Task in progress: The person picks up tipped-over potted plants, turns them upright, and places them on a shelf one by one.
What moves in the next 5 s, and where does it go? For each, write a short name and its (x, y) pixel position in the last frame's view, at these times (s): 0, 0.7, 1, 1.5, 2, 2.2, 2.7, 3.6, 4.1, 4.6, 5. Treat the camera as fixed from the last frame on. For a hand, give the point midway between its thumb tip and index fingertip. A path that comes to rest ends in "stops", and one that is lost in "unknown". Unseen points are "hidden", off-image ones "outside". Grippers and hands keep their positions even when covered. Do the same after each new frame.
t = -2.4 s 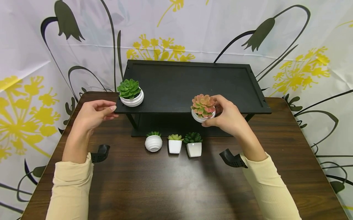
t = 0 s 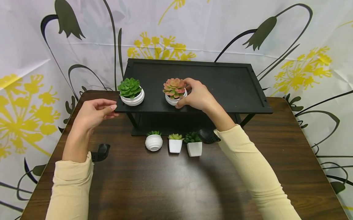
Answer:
pink succulent in round white pot: (175, 92) (165, 91) (163, 91) (160, 91) stops
right hand: (171, 96) (161, 96) (160, 96) (156, 96) (157, 96) (157, 96) (166, 98) (178, 106) (183, 115) (187, 123) (189, 131)

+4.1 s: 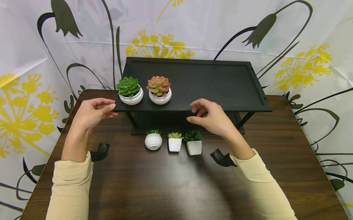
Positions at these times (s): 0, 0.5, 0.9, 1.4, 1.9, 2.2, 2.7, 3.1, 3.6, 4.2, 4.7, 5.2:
dark green succulent in square white pot: (194, 143) (194, 143) (194, 143) (194, 143) (194, 143) (194, 143) (193, 142) (195, 142) (198, 141) (198, 141) (199, 141) (201, 141)
right hand: (182, 113) (186, 122) (188, 130) (192, 140) (192, 145) (191, 146) (189, 147) (193, 146) (194, 144) (192, 141) (194, 141) (197, 141)

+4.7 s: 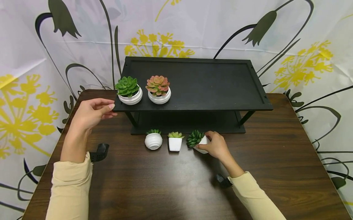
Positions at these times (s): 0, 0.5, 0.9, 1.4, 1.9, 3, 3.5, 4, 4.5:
dark green succulent in square white pot: (199, 141) (201, 141) (204, 141) (209, 142) (213, 143) (213, 144) (214, 143) (215, 141) (215, 132)
right hand: (194, 140) (197, 141) (202, 141) (208, 142) (210, 143) (209, 145) (211, 145) (211, 142) (212, 134)

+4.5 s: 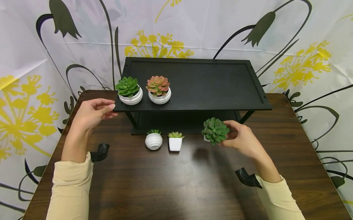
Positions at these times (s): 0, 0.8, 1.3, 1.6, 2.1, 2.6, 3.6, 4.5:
dark green succulent in square white pot: (215, 131) (212, 119) (210, 111) (209, 108) (204, 100) (200, 95) (192, 88) (190, 88)
right hand: (212, 134) (209, 122) (207, 115) (206, 112) (202, 104) (198, 99) (189, 93) (188, 92)

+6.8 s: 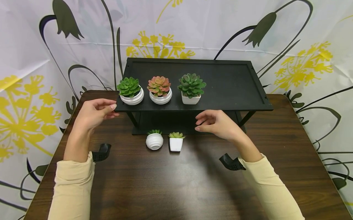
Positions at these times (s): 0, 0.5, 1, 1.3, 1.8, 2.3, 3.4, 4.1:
right hand: (189, 125) (183, 134) (177, 140) (175, 143) (174, 144) stops

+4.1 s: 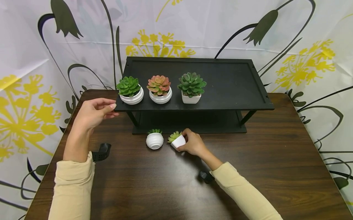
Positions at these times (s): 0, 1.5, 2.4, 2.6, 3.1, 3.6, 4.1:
light green succulent in square white pot: (177, 141) (177, 140) (181, 142) (182, 143) (185, 144) (188, 145) (190, 145)
right hand: (173, 142) (170, 139) (177, 142) (178, 143) (182, 144) (185, 145) (186, 146)

